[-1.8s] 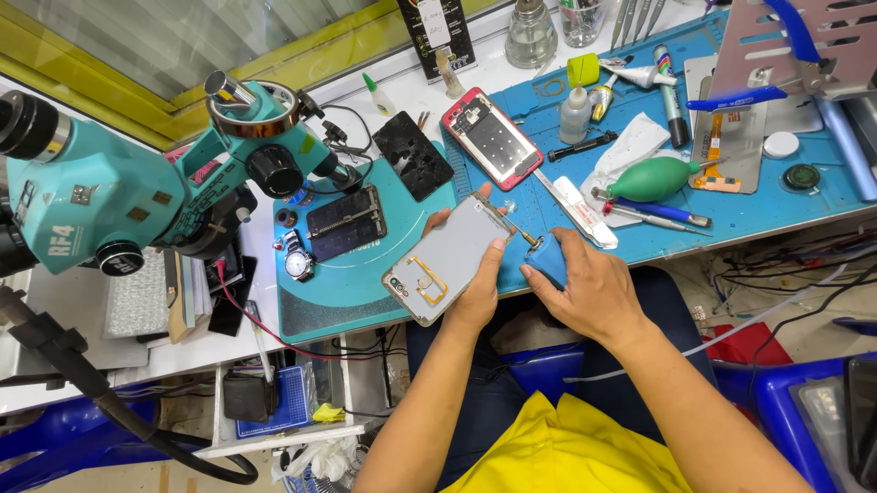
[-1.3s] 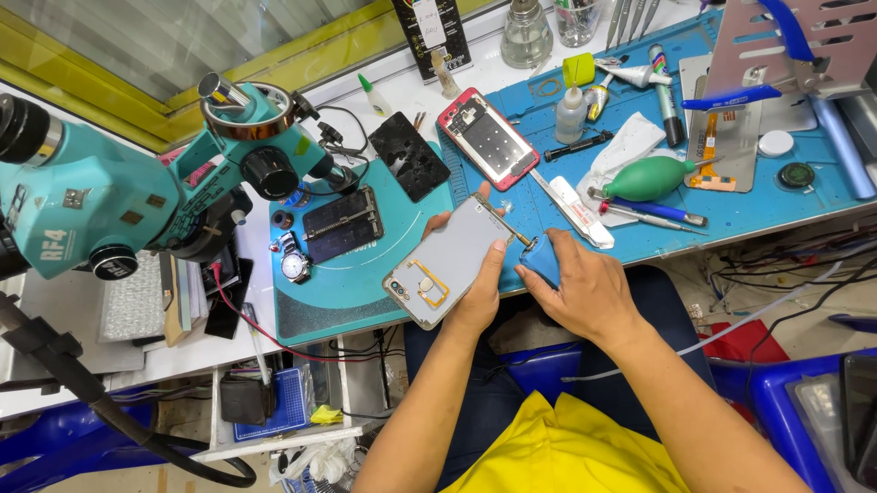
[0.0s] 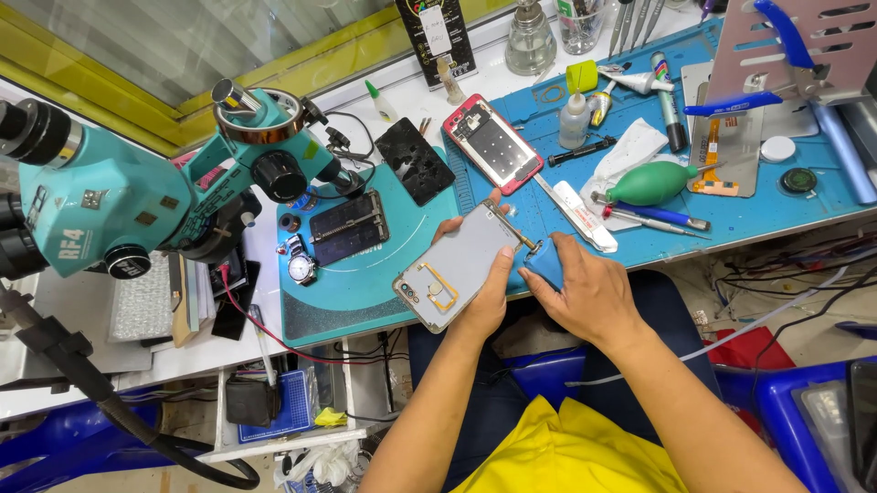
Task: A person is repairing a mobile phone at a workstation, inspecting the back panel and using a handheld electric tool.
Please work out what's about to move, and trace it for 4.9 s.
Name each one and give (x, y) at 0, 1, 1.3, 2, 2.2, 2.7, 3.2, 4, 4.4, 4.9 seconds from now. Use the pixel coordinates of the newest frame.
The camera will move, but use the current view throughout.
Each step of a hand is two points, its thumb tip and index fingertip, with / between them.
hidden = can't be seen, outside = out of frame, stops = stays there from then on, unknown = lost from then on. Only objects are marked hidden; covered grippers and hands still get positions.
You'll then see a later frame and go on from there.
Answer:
grey phone back panel: (455, 267) (434, 238) (429, 234) (421, 240) (423, 239) (421, 240) (420, 241) (425, 241) stops
left hand: (515, 242)/(472, 216) (464, 231)/(460, 203) (444, 226)/(459, 204) (440, 227)/(450, 210) (438, 228)/(451, 211) (441, 228)/(445, 209) (442, 228)/(444, 208) (439, 229)/(451, 208) (430, 223)/(452, 202) (428, 222)/(454, 205)

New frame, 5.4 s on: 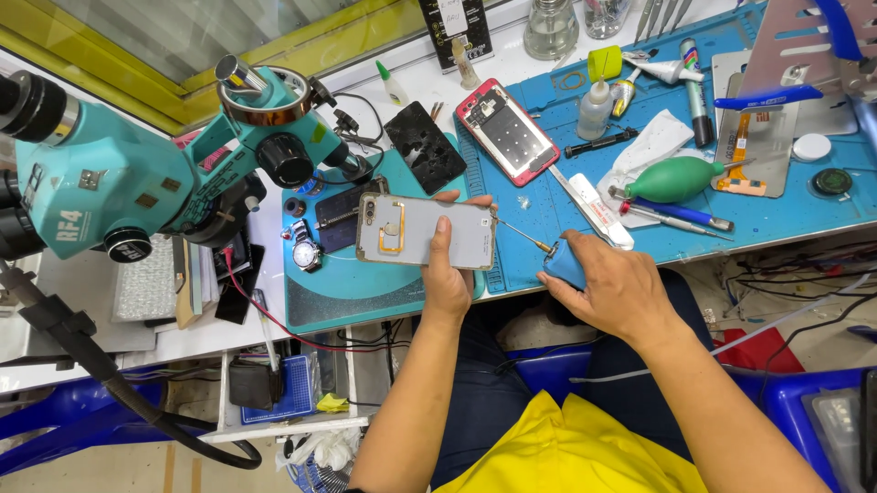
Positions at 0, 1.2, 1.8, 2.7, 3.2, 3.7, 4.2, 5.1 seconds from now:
grey phone back panel: (425, 231) (425, 233) (427, 233) (427, 234) (427, 233) (429, 232) (429, 234) (448, 244)
blue handheld electric rotary tool: (565, 264) (567, 265) (566, 264) (565, 265) (565, 265) (566, 264) (566, 265) (585, 242)
left hand: (439, 219)/(456, 196) (439, 221)/(455, 198) (441, 220)/(457, 199) (440, 222)/(458, 200) (440, 221)/(457, 200) (443, 219)/(460, 199) (445, 220)/(459, 197) (437, 234)/(477, 207)
right hand: (542, 276)/(564, 236) (542, 279)/(564, 237) (543, 277)/(563, 237) (544, 275)/(565, 237) (545, 275)/(565, 237) (545, 276)/(567, 239) (544, 276)/(566, 238) (559, 253)/(585, 224)

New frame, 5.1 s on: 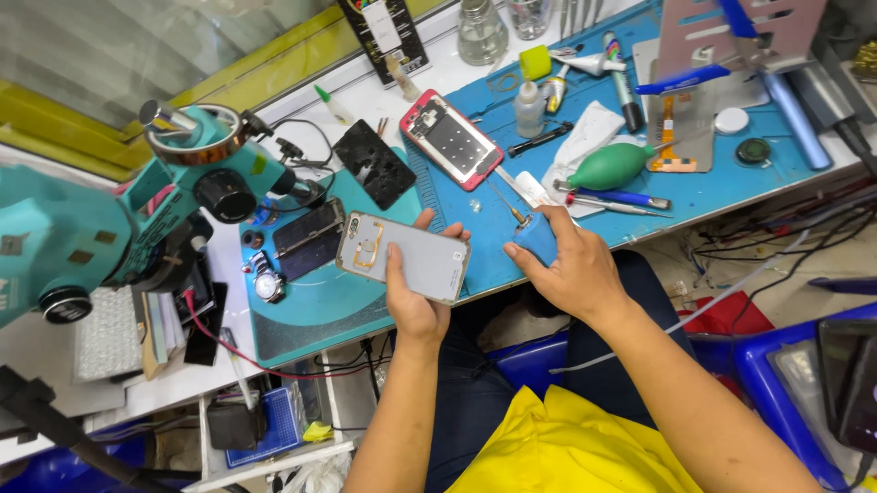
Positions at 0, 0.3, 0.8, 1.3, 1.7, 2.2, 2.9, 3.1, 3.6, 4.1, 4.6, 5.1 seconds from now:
grey phone back panel: (403, 257) (464, 295) (363, 293) (356, 295) (444, 293) (376, 271) (387, 269) (387, 269) (377, 258) (390, 270) (398, 270) (405, 268)
blue handheld electric rotary tool: (536, 238) (493, 242) (388, 268) (389, 264) (547, 274) (522, 261) (501, 260) (499, 259) (512, 257) (505, 261) (505, 255) (508, 254)
left hand: (390, 249)/(428, 217) (449, 279)/(488, 255) (344, 292)/(358, 254) (347, 293)/(358, 239) (451, 282)/(485, 238) (403, 230)/(374, 193) (422, 239)/(373, 207) (428, 246)/(374, 214) (393, 230)/(376, 215) (472, 245)/(386, 225) (475, 243)/(412, 205) (473, 240)/(408, 208)
right hand: (512, 252)/(535, 220) (511, 258)/(497, 210) (522, 327)/(514, 301) (542, 342)/(534, 333) (571, 244)/(548, 228) (509, 273)/(522, 233) (479, 276)/(503, 233) (478, 276)/(501, 233) (490, 272)/(511, 230) (485, 277)/(507, 237) (485, 275)/(507, 231) (488, 272)/(510, 229)

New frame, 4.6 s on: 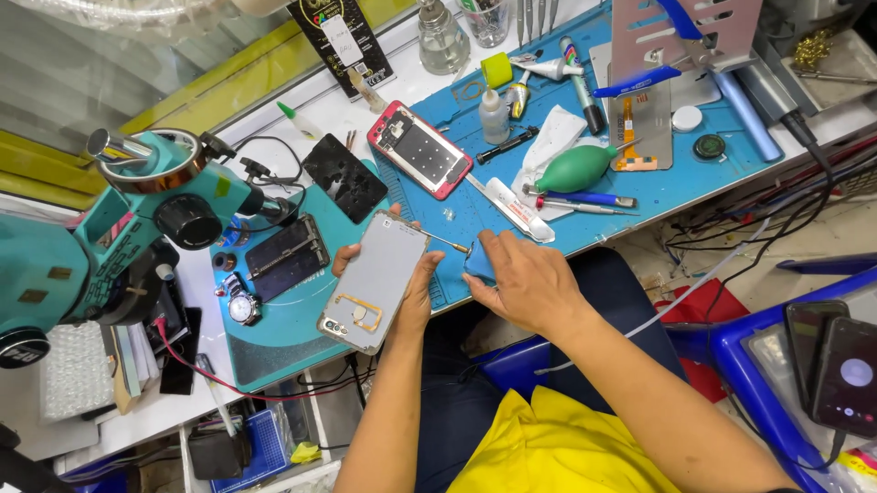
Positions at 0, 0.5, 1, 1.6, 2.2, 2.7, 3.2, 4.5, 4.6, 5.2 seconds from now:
grey phone back panel: (373, 282) (381, 280) (380, 280) (383, 278) (388, 280) (367, 289) (430, 329) (396, 334) (410, 342) (412, 261)
blue handheld electric rotary tool: (481, 260) (483, 259) (482, 257) (484, 258) (485, 257) (491, 266) (484, 265) (485, 287) (503, 265) (542, 251)
left hand: (449, 250)/(383, 217) (447, 248)/(379, 220) (442, 245)/(374, 221) (437, 246)/(364, 229) (434, 247)/(359, 235) (360, 278)/(371, 224) (426, 322)/(438, 254) (391, 337)/(398, 259) (413, 330)/(430, 270) (469, 306)/(447, 261)
right hand: (462, 281)/(481, 236) (464, 278)/(484, 233) (463, 276)/(484, 235) (465, 277)/(485, 234) (466, 273)/(486, 231) (467, 277)/(492, 220) (473, 266)/(486, 226) (475, 292)/(483, 249) (471, 272)/(499, 228) (503, 255)/(525, 219)

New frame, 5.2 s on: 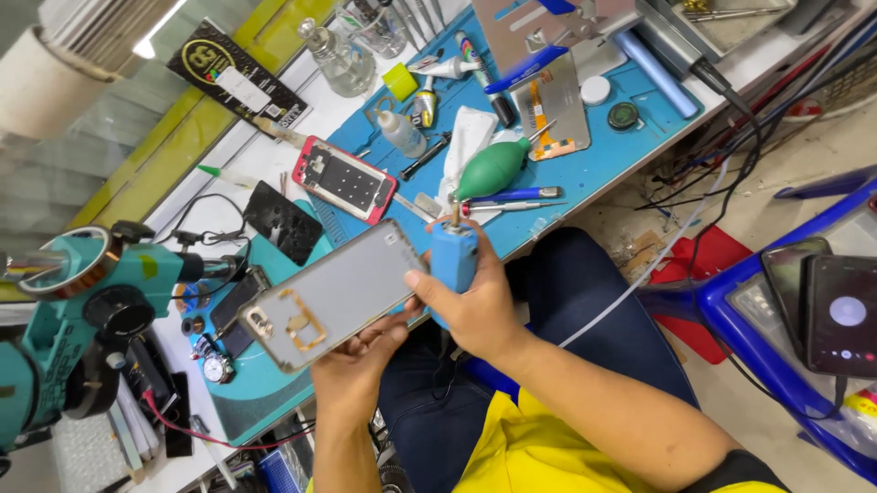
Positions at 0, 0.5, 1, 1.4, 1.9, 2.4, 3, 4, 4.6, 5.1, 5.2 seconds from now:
grey phone back panel: (336, 296) (313, 326) (320, 318) (317, 323) (324, 321) (335, 318) (338, 318) (344, 335) stops
blue handheld electric rotary tool: (452, 263) (421, 286) (427, 285) (424, 285) (422, 286) (422, 287) (422, 286) (395, 306) (392, 308) (395, 304) (397, 302)
left hand: (401, 328)/(376, 286) (309, 312)/(321, 255) (319, 289)/(331, 251) (310, 301)/(321, 250) (317, 301)/(327, 251) (334, 301)/(347, 250) (339, 303)/(344, 255) (327, 325)/(359, 268) stops
right hand: (411, 276)/(431, 233) (393, 303)/(409, 255) (411, 305)/(421, 257) (409, 308)/(419, 260) (406, 310)/(418, 260) (408, 306)/(419, 256) (408, 306)/(421, 257) (577, 312)/(581, 304) outside (876, 363)/outside (876, 362)/outside

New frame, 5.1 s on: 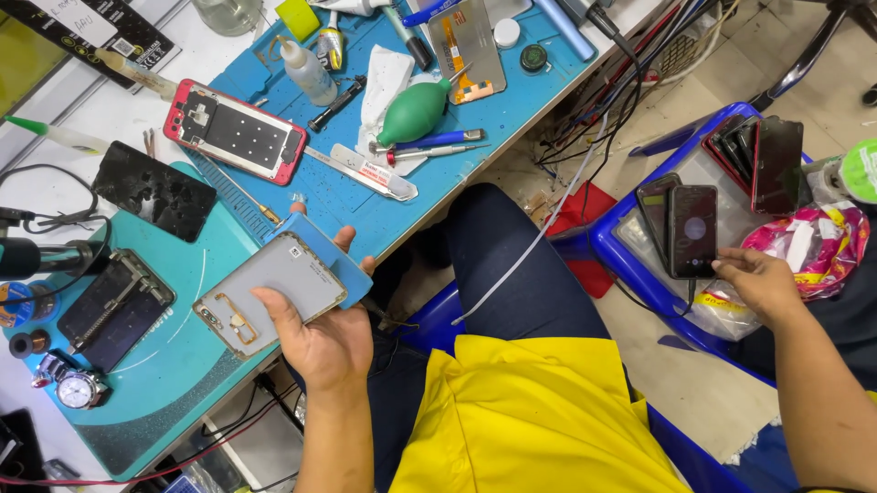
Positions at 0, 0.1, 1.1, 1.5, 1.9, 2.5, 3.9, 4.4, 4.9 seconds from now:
grey phone back panel: (270, 294) (272, 293) (273, 295) (271, 298) (269, 298) (263, 304) (174, 331) (171, 338) (181, 328)
blue handheld electric rotary tool: (329, 256) (331, 254) (332, 259) (330, 260) (330, 259) (325, 264) (336, 279) (327, 278) (342, 254)
left hand: (254, 291)/(284, 225) (255, 289)/(286, 224) (257, 291)/(287, 226) (254, 291)/(287, 225) (252, 291)/(284, 223) (246, 298)/(278, 228) (172, 286)/(181, 240) (153, 297)/(167, 246) (176, 285)/(186, 244)
right hand: (714, 266)/(717, 254) (715, 265)/(718, 253) (710, 264)/(720, 253) (707, 248)/(719, 251) (707, 247)/(721, 247) (699, 235)/(739, 220) (326, 298)/(309, 227) (317, 299)/(301, 229) (328, 268)/(316, 202)

